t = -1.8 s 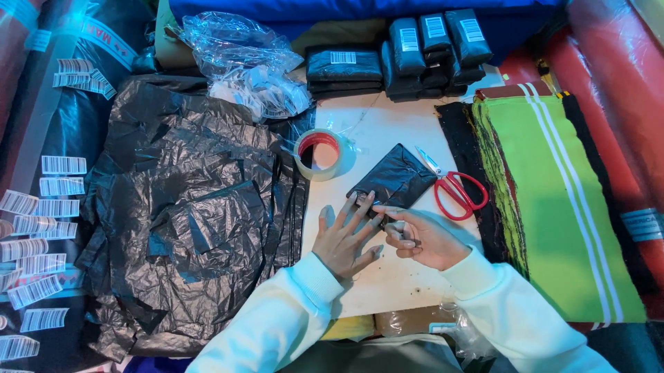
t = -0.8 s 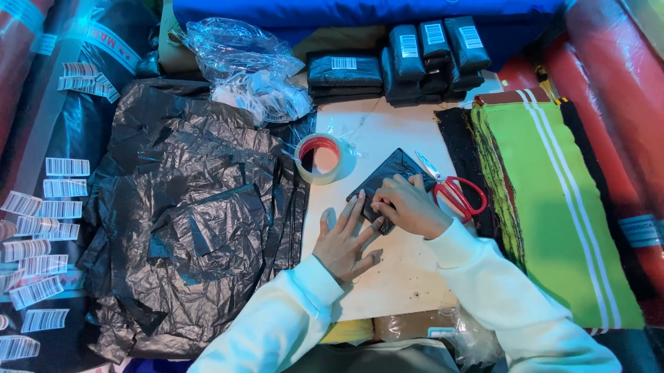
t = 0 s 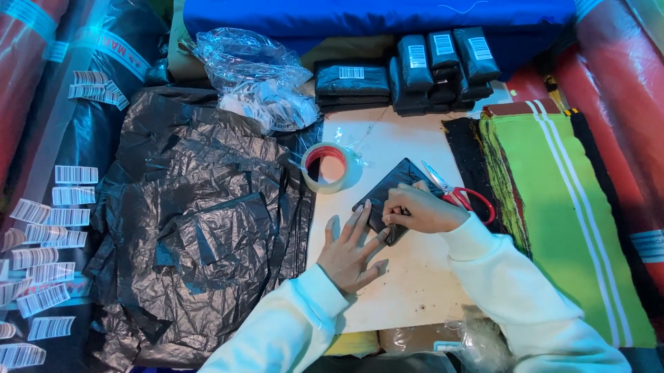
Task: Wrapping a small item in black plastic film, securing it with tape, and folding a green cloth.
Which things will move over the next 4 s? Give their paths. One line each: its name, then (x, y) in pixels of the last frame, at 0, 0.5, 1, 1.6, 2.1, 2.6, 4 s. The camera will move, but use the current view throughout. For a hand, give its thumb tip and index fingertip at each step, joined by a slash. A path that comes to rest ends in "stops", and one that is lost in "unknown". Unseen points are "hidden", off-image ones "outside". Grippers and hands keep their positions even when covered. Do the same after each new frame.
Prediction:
black plastic-wrapped package: (394, 197) (395, 201) (395, 203) (396, 219) (385, 221) stops
left hand: (385, 260)/(390, 230) (381, 258)/(387, 231) (369, 242)/(361, 232) (364, 241)/(360, 234) (355, 229)/(353, 213) (370, 237)/(368, 205) (79, 170)/(84, 171)
right hand: (386, 217)/(387, 222) (389, 193)/(383, 183) (426, 193)/(427, 174) (411, 209)/(423, 203) (402, 209)/(397, 196) (376, 244)/(373, 198) (379, 241)/(377, 193)

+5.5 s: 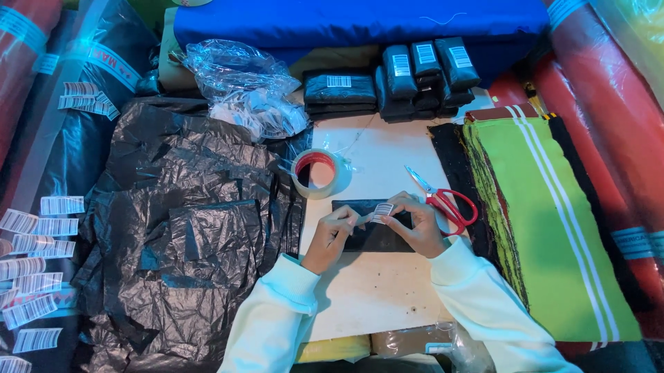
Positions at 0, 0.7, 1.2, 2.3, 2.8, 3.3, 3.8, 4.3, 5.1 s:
white barcode label: (380, 211) (375, 217) (376, 225) stops
left hand: (354, 214)/(356, 238) (356, 219)/(361, 205) (361, 224)/(360, 200) (358, 224)/(356, 217) (360, 225)/(357, 222) (360, 224)/(361, 214) (346, 220)/(346, 203) (346, 218)/(348, 206) (361, 222)/(364, 197)
right hand: (383, 217)/(388, 217) (381, 224)/(378, 215) (382, 225)/(374, 222) (384, 219)/(379, 200) (382, 221)/(378, 204) (379, 220)/(377, 205) (381, 222)/(374, 225) (375, 238)/(371, 243) (385, 216)/(374, 192)

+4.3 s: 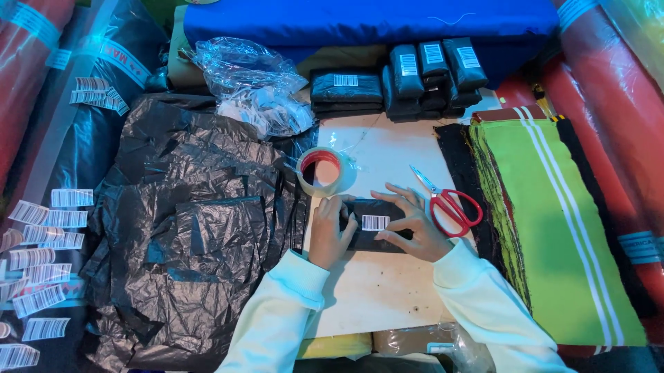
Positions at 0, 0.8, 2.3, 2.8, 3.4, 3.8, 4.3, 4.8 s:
black plastic-wrapped package: (377, 226) (379, 226) (419, 208) (337, 87) (343, 77) (349, 77) stops
white barcode label: (375, 223) (376, 223) (426, 208) (340, 81) (334, 71) (347, 71) stops
left hand: (351, 215)/(353, 203) (365, 220)/(369, 194) (343, 223)/(357, 193) (347, 218)/(357, 194) (343, 220)/(361, 197) (345, 221)/(362, 200) (347, 212)/(359, 200) (253, 237)/(244, 219)
right hand: (379, 235)/(375, 240) (390, 214)/(379, 189) (426, 237)/(432, 180) (349, 105)/(338, 77) (339, 92)/(327, 74) (382, 131)/(380, 121) (418, 196)/(416, 190) (416, 196)/(415, 188)

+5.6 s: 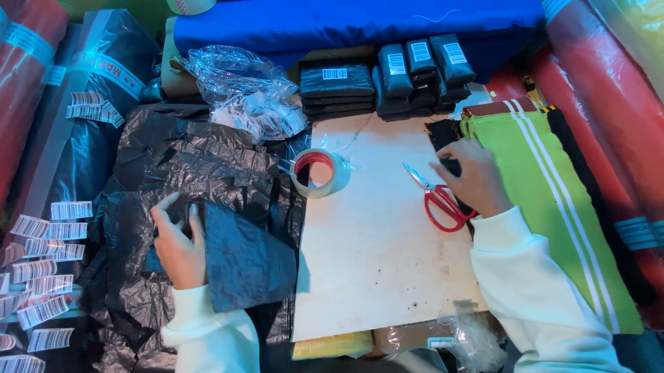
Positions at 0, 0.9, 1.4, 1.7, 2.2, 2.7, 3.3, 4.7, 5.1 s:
small black plastic sheet: (247, 259) (253, 260) (253, 260) (253, 260) (253, 260) (253, 260) (253, 260) (253, 250) (220, 240)
long black plastic sheet: (158, 252) (178, 247) (151, 199) (133, 220) (283, 215) (374, 260) (422, 297) (375, 248) (382, 275)
left hand: (191, 209)/(174, 194) (171, 226)/(136, 217) (105, 202)/(114, 214) (109, 225)/(113, 209) (270, 261)/(276, 231) (299, 248)/(337, 232) (417, 320)/(427, 296) (291, 267)/(261, 225) (221, 256)/(224, 250)
right hand: (436, 167)/(440, 157) (418, 192)/(425, 185) (416, 187)/(420, 177) (412, 187)/(416, 176) (342, 261)/(337, 192) (425, 239)/(415, 218) (439, 226)/(413, 258) (447, 236)/(457, 217) (444, 236)/(454, 211)

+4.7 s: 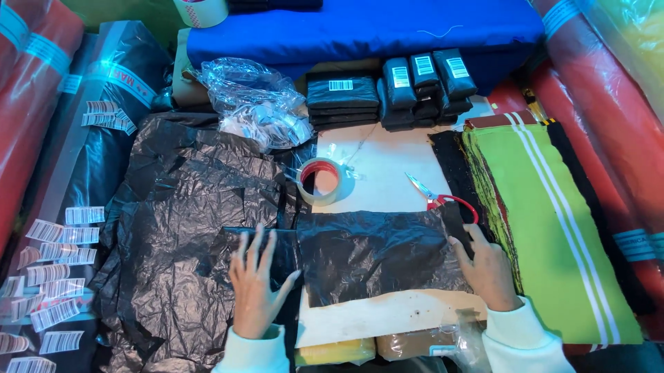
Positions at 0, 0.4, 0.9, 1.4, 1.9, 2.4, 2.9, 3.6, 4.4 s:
small black plastic sheet: (270, 256) (236, 245) (366, 255) (381, 245) (380, 254) (374, 254) (374, 254) (364, 261) (357, 276)
long black plastic sheet: (382, 255) (390, 282) (390, 282) (390, 282) (390, 282) (390, 282) (390, 282) (365, 291) (344, 308)
wide black plastic sheet: (182, 249) (182, 249) (182, 249) (182, 249) (182, 249) (192, 252) (315, 255) (473, 223) (476, 220)
left hand: (300, 272)/(272, 230) (232, 261)/(235, 254) (358, 252)/(367, 240) (316, 242)/(330, 253) (327, 248)/(314, 257) (243, 260)/(230, 240) (385, 300)/(389, 266) (340, 249)/(310, 214) (328, 261)/(324, 255)
right hand: (452, 245)/(462, 227) (450, 245)/(459, 220) (369, 324)/(374, 264) (427, 240)/(424, 229) (427, 232)/(441, 203) (415, 255)/(417, 230) (385, 301)/(366, 251) (504, 222)/(513, 210) (506, 219)/(520, 203)

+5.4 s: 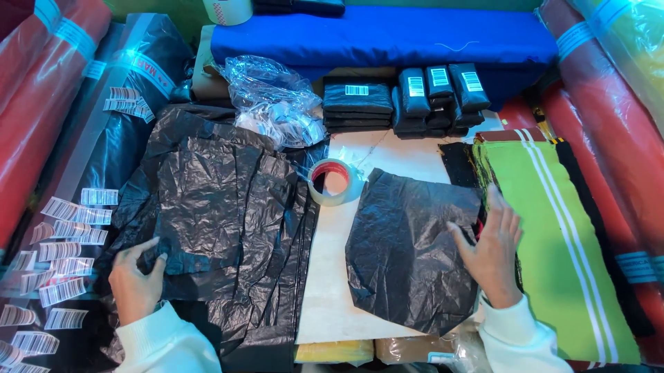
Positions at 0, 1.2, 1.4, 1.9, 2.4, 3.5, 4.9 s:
green cloth with white stripes: (558, 246) (558, 246) (558, 246) (556, 232) (562, 234) (465, 285) (443, 242)
left hand: (162, 257)/(156, 239) (367, 244)/(358, 215) (361, 244)/(355, 215) (361, 245)/(355, 215) (362, 246)/(355, 216) (365, 238)/(358, 244) (339, 246)/(323, 224)
right hand: (450, 225)/(491, 187) (412, 246)/(408, 219) (439, 235)/(434, 208) (507, 204)/(525, 190) (516, 203)/(526, 193) (515, 281)/(543, 251) (520, 232)/(529, 208)

